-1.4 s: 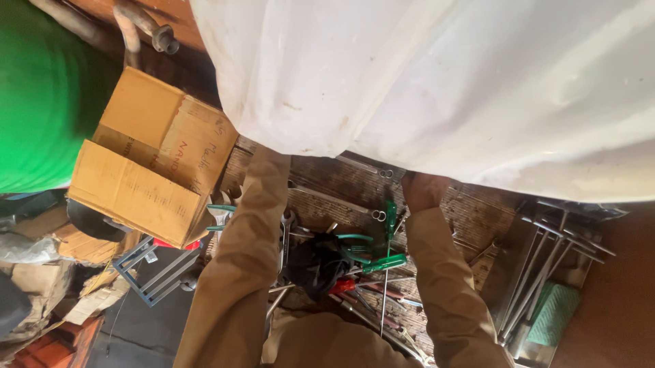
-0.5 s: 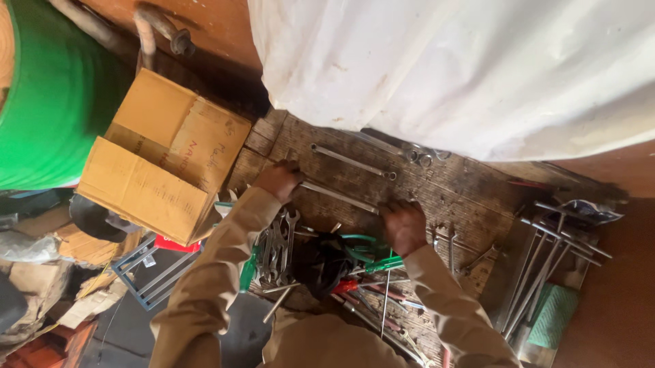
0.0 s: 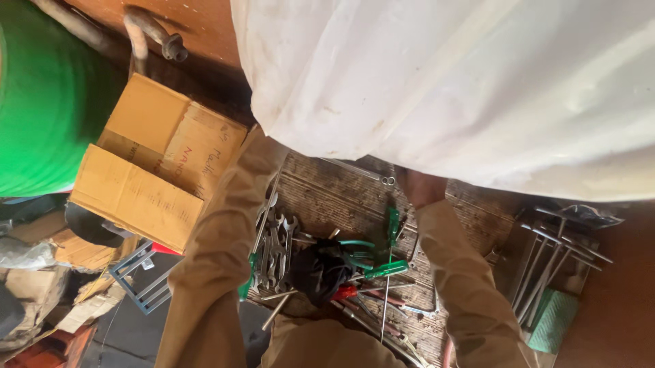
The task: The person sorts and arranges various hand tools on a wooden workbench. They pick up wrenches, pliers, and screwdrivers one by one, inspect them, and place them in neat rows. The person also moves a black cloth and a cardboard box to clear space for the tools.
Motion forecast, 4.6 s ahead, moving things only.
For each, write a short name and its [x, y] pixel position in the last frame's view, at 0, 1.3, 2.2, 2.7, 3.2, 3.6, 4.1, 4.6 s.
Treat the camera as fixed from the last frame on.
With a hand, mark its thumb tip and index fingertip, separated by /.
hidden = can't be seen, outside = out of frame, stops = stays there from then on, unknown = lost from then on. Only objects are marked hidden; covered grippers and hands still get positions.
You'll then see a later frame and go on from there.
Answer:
left hand: [322, 107]/[326, 99] [322, 115]/[324, 105] [320, 119]/[322, 109] [320, 118]/[321, 108] [327, 118]/[328, 108] [329, 121]/[330, 111] unknown
right hand: [393, 155]/[399, 139] [395, 159]/[405, 141] [400, 161]/[415, 141] [391, 156]/[400, 142] [384, 176]/[392, 173] [399, 178]/[408, 171] [401, 173]/[410, 168] [416, 164]/[423, 153]

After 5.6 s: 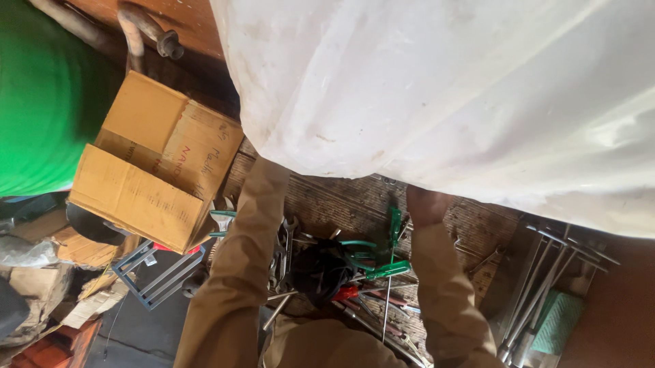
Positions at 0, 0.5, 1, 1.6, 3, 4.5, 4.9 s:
long chrome ring spanner: hidden hidden hidden hidden [358, 210] [356, 163] [362, 162]
right hand: [417, 168]/[427, 158] [404, 181]/[409, 180] [417, 173]/[432, 163] [408, 183]/[424, 167] [408, 242]/[413, 232] [404, 179]/[405, 173] [411, 179]/[413, 173]

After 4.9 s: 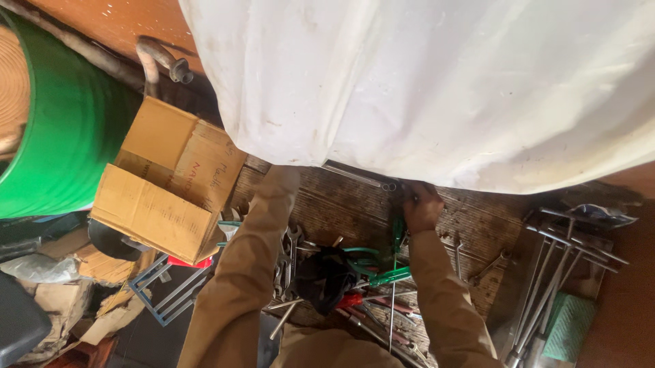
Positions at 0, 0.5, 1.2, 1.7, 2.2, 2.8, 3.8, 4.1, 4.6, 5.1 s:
small shiny ring spanner: hidden hidden hidden hidden hidden hidden [442, 294] [448, 299] [418, 297] [392, 291]
slim ring spanner: hidden hidden hidden [453, 267] [453, 267] [453, 267] [453, 267] [453, 267] [453, 267] [439, 253]
short green-handled screwdriver: [397, 230] [397, 230] [397, 230] [387, 234] [381, 239] stops
left hand: [309, 115]/[311, 103] [307, 109]/[311, 99] [342, 237]/[327, 236] [315, 206]/[315, 200] [313, 161]/[308, 156] [310, 157]/[307, 145] [372, 283]/[368, 261] [396, 330]/[399, 312] [423, 308]/[427, 301] [388, 295]/[394, 283]
right hand: [405, 186]/[406, 180] [406, 186]/[410, 183] [404, 242]/[415, 231] [392, 233]/[402, 227] [390, 198]/[396, 190] [409, 187]/[413, 180] [455, 301]/[459, 296] [446, 318]/[452, 319] [447, 320]/[444, 320] [448, 298]/[451, 288]

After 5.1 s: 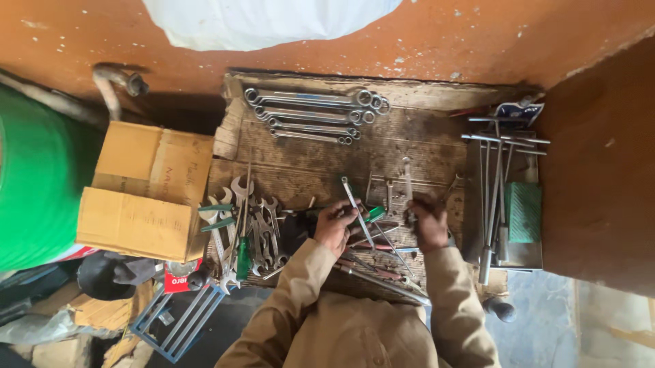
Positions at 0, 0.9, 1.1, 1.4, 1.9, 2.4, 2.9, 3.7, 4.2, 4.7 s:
small shiny ring spanner: [358, 212] [359, 201] [373, 189] [395, 169] [411, 151] [413, 150] [376, 138] [270, 112] stops
slim ring spanner: [408, 189] [389, 176] [400, 169] [404, 171] [401, 171] [404, 174] [381, 163] [315, 163] stops
left hand: [355, 214]/[358, 203] [349, 191]/[346, 187] [366, 183]/[362, 177] [386, 166]/[379, 152] [388, 150]/[388, 145] [380, 150]/[385, 144] [346, 152]/[355, 137] [276, 163]/[283, 153] [257, 130]/[255, 123] [261, 114]/[251, 101]
right hand: [411, 206]/[412, 198] [398, 186]/[399, 181] [412, 176]/[413, 170] [412, 191]/[417, 182] [426, 188]/[428, 173] [430, 186]/[430, 178] [407, 164]/[406, 156] [353, 165]/[339, 154] [334, 144]/[338, 140] [336, 137]/[337, 134]

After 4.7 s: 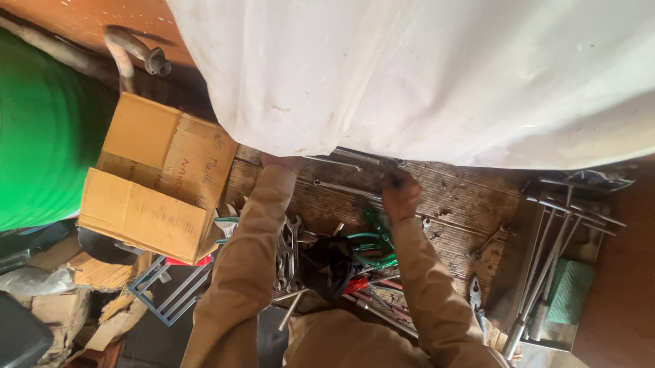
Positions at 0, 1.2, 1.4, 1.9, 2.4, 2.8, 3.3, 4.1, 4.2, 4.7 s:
slim ring spanner: [348, 190] [348, 190] [348, 190] [348, 190] [348, 190] [348, 190] [350, 192] [343, 167] stops
left hand: [305, 130]/[295, 111] [304, 123]/[294, 100] [294, 124]/[284, 101] [292, 150]/[281, 119] [314, 127]/[309, 109] [317, 126]/[317, 113] [311, 194]/[316, 183] [309, 160]/[308, 151] stops
right hand: [385, 175]/[387, 171] [382, 169]/[390, 166] [379, 174]/[385, 172] [365, 179]/[365, 170] [381, 174]/[385, 170] [380, 168]/[385, 168] [391, 208]/[390, 198] [380, 182]/[383, 177] stops

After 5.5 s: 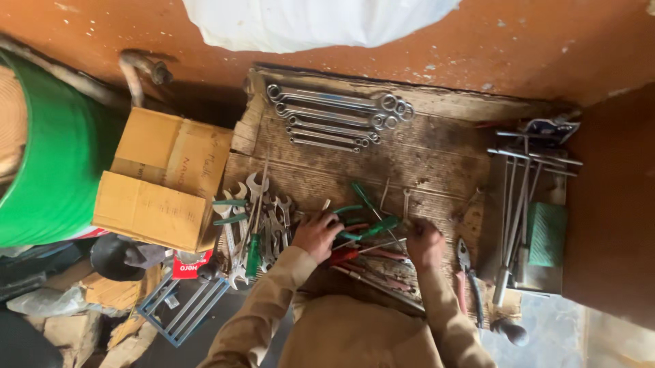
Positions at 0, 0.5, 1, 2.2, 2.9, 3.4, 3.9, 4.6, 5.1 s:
black cloth: [319, 248] [320, 241] [358, 263] [428, 286] [397, 269] stops
small open-ended spanner: [406, 205] [406, 205] [406, 205] [425, 231] [359, 279] [407, 227] [398, 222] [447, 217] [425, 194]
small dark spanner: [468, 204] [468, 204] [468, 204] [468, 204] [468, 204] [452, 196] [452, 206] [451, 224] [434, 167]
left hand: [329, 239]/[339, 227] [317, 244]/[320, 225] [361, 267]/[355, 258] [433, 242]/[433, 234] [363, 300]/[368, 287] [415, 236]/[413, 228] [405, 225]/[407, 221] [458, 225]/[451, 217] [390, 282]/[393, 272]
right hand: [403, 226]/[407, 220] [396, 255]/[401, 238] [417, 282]/[425, 255] [455, 290]/[462, 277] [412, 252]/[417, 243] [444, 209]/[457, 211] [414, 271]/[422, 248] [452, 218]/[445, 214] [433, 195]/[441, 189]

